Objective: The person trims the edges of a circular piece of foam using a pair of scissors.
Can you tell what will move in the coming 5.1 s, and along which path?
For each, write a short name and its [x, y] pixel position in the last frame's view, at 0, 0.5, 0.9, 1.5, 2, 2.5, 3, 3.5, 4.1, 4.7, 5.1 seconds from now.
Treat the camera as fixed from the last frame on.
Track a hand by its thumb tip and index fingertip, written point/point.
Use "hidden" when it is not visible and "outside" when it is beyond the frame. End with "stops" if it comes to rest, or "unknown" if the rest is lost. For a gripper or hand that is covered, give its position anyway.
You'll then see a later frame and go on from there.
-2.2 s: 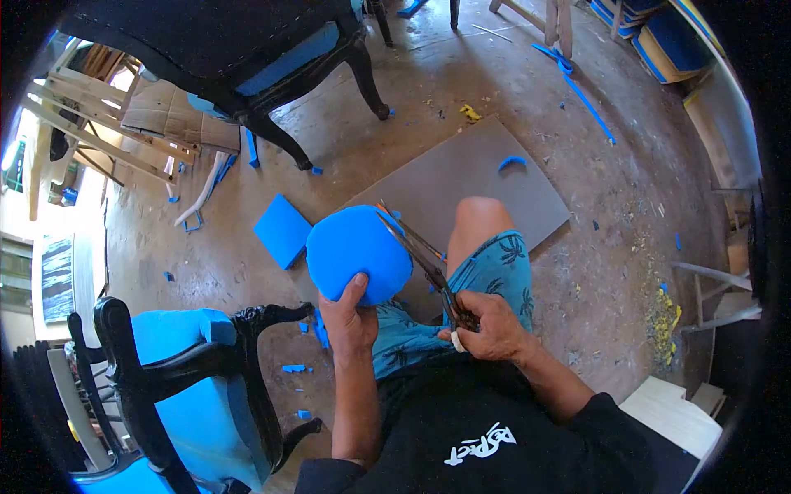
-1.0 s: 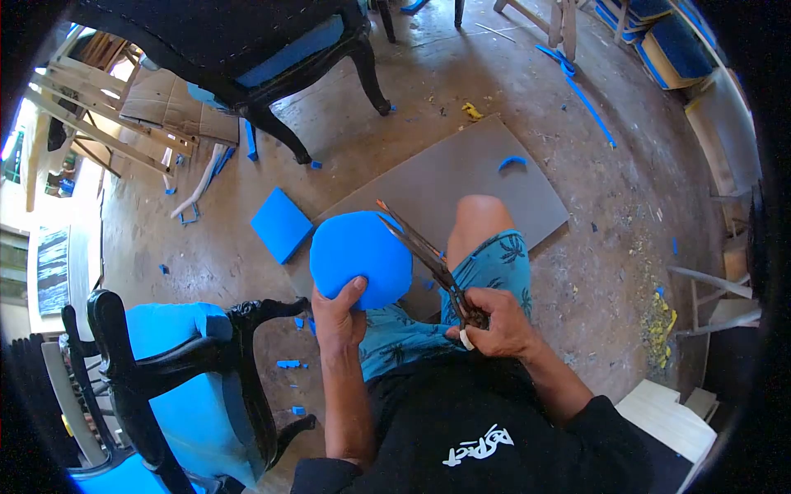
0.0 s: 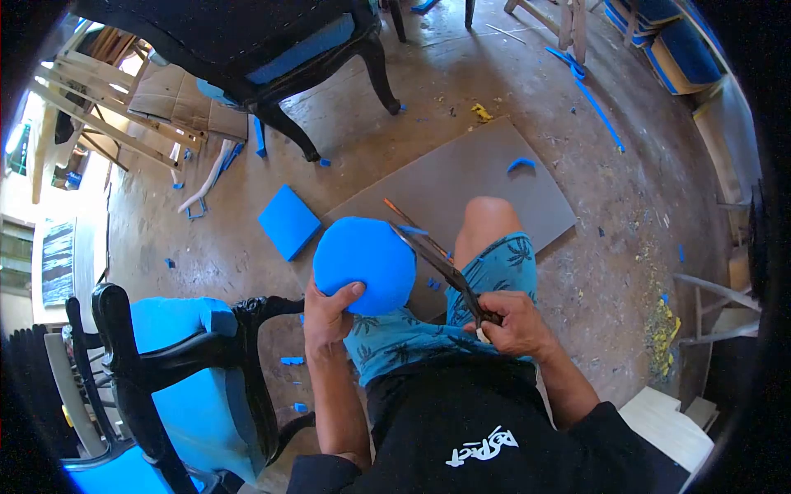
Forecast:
round blue foam piece: [365, 264] [349, 260] [318, 255] [322, 276] [298, 299] [293, 305] [314, 304] [321, 302] [322, 303] [338, 297] [339, 295]
large metal scissors: [454, 277] [454, 260] [447, 267] [443, 270] [403, 290] [377, 289] [435, 281] [425, 288] [409, 314] [411, 310] [416, 302]
left hand: [363, 285]/[343, 249] [330, 268]/[318, 248] [304, 268]/[293, 254] [302, 278]/[297, 259] [271, 303]/[269, 285] [272, 315]/[259, 300] [299, 305]/[285, 286] [294, 303]/[285, 283] [299, 313]/[288, 299] [319, 307]/[306, 288] [318, 307]/[306, 289]
right hand: [477, 326]/[491, 322] [462, 320]/[478, 319] [463, 322]/[471, 319] [463, 316]/[474, 320] [430, 328]/[431, 316] [411, 329]/[408, 323] [453, 323]/[466, 328] [448, 335]/[461, 334] [420, 357]/[440, 345] [421, 357]/[448, 343] [431, 343]/[450, 337]

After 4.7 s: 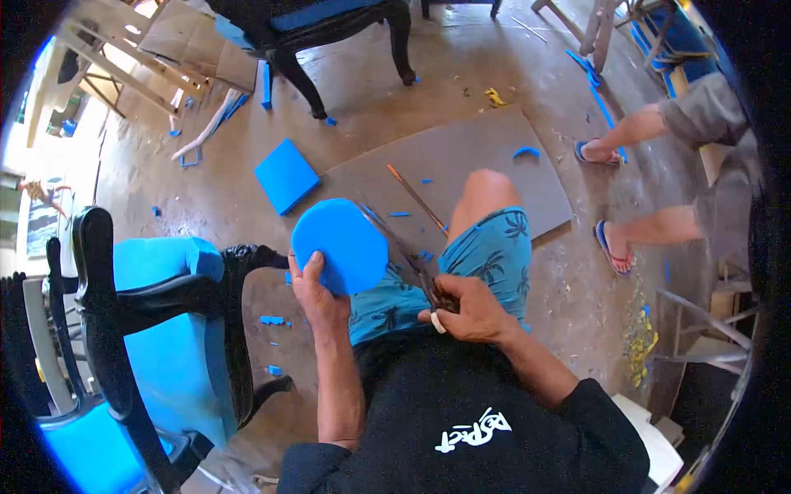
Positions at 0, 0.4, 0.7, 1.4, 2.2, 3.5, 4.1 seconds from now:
round blue foam piece: [341, 246] [341, 243] [338, 257] [345, 296] [350, 292] [349, 276] [352, 277]
large metal scissors: [417, 267] [420, 260] [435, 253] [425, 291] [423, 284] [428, 282] [429, 280]
left hand: [320, 253]/[307, 233] [319, 253]/[306, 235] [318, 256]/[306, 234] [337, 288]/[329, 262] [343, 285]/[336, 261] [335, 269]/[327, 246] [339, 272]/[330, 247]
right hand: [422, 317]/[450, 306] [432, 305]/[450, 302] [447, 307]/[459, 299] [453, 340]/[465, 311] [452, 335]/[468, 306] [451, 329]/[469, 309] [457, 325]/[472, 308]

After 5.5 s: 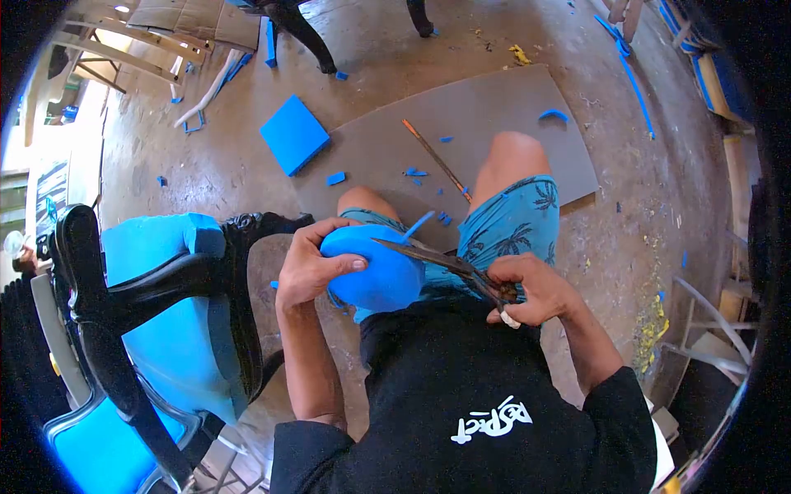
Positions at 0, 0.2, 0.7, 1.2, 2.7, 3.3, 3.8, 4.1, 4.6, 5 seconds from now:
round blue foam piece: [374, 267] [376, 263] [374, 265] [377, 268] [378, 250] [382, 259] [382, 258] [379, 262] [386, 266] [386, 259]
left hand: [367, 266]/[363, 231] [368, 261]/[361, 226] [368, 261]/[363, 227] [370, 270]/[368, 233] [367, 250]/[356, 220] [373, 261]/[364, 226] [376, 262]/[367, 225] [376, 266]/[369, 231] [387, 274]/[380, 238] [385, 266]/[375, 231]

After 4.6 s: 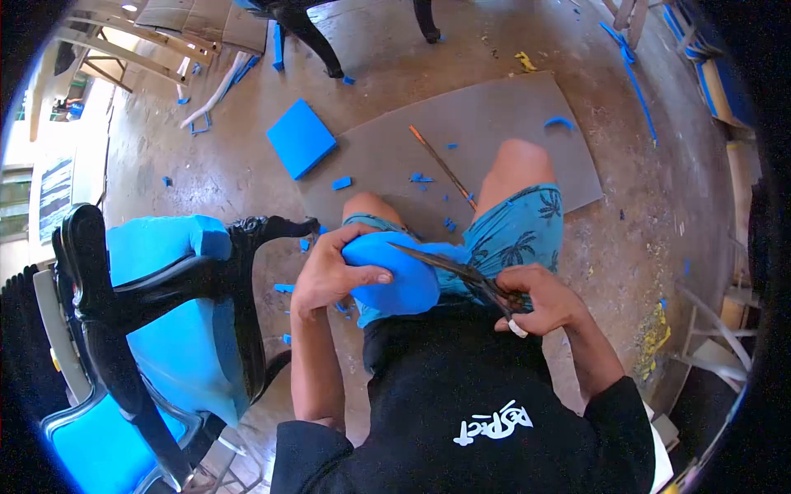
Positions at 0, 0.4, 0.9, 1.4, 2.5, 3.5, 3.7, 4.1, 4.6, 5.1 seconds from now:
round blue foam piece: [392, 272] [392, 265] [392, 264] [390, 267] [386, 255] [376, 264] [377, 265] [380, 263] [379, 266] [387, 271]
left hand: [393, 280]/[387, 244] [391, 272]/[381, 237] [391, 269]/[382, 233] [388, 273]/[382, 240] [389, 256]/[373, 216] [360, 263]/[351, 232] [362, 263]/[353, 233] [368, 259]/[357, 230] [366, 263]/[357, 231] [380, 271]/[374, 235]
right hand: [498, 328]/[518, 301] [496, 327]/[516, 298] [503, 319]/[518, 302] [512, 312]/[523, 300] [507, 311]/[515, 301] [492, 325]/[509, 300] [490, 328]/[509, 300] [495, 327]/[514, 302] [499, 319]/[514, 302] [496, 328]/[517, 302]

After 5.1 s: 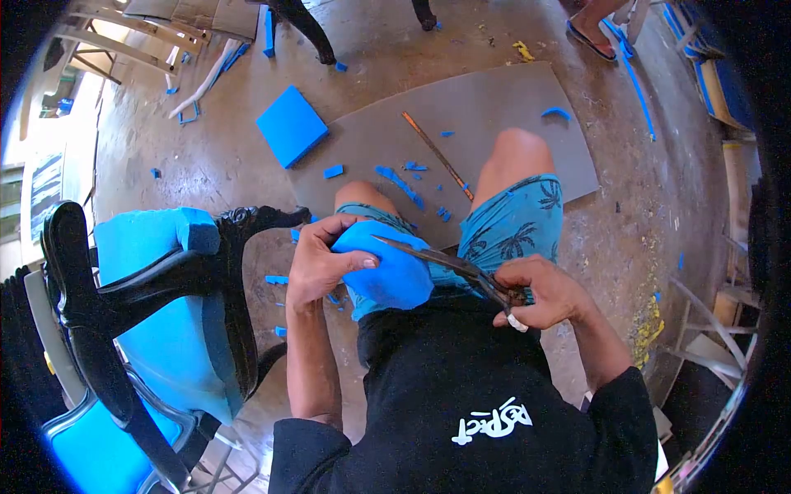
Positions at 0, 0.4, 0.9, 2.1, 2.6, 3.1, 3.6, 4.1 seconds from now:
left hand: [377, 264]/[370, 226] [377, 265]/[372, 232] [364, 246]/[357, 218] [375, 256]/[366, 224] [387, 269]/[383, 232] [388, 272]/[382, 240] [372, 244]/[364, 215] [386, 258]/[361, 224]

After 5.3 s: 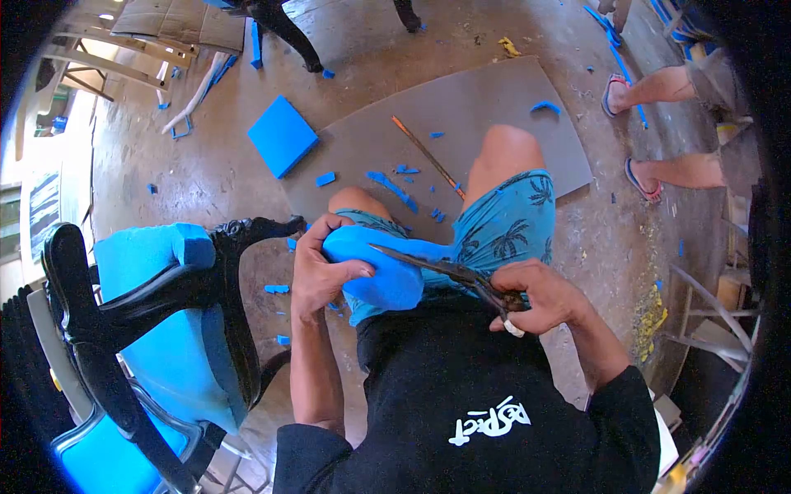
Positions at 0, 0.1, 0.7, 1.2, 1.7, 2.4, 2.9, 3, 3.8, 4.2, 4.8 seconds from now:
round blue foam piece: [376, 267] [380, 268] [373, 260] [369, 260] [372, 263] [379, 264] [369, 252] [369, 250] [372, 256] [380, 266] [368, 259]
left hand: [375, 268]/[353, 229] [381, 273]/[360, 231] [367, 266]/[345, 216] [366, 261]/[346, 227] [368, 271]/[351, 230] [380, 273]/[365, 235] [363, 252]/[349, 217] [364, 252]/[350, 216] [373, 262]/[358, 225] [384, 275]/[373, 235] [356, 253]/[343, 209]
right hand: [498, 325]/[515, 298] [497, 326]/[515, 297] [501, 312]/[511, 300] [496, 323]/[511, 300] [508, 312]/[515, 300] [497, 322]/[514, 299] [498, 312]/[507, 299] [498, 315]/[511, 297] [497, 313]/[506, 301] [494, 326]/[513, 300] [492, 314]/[503, 299]

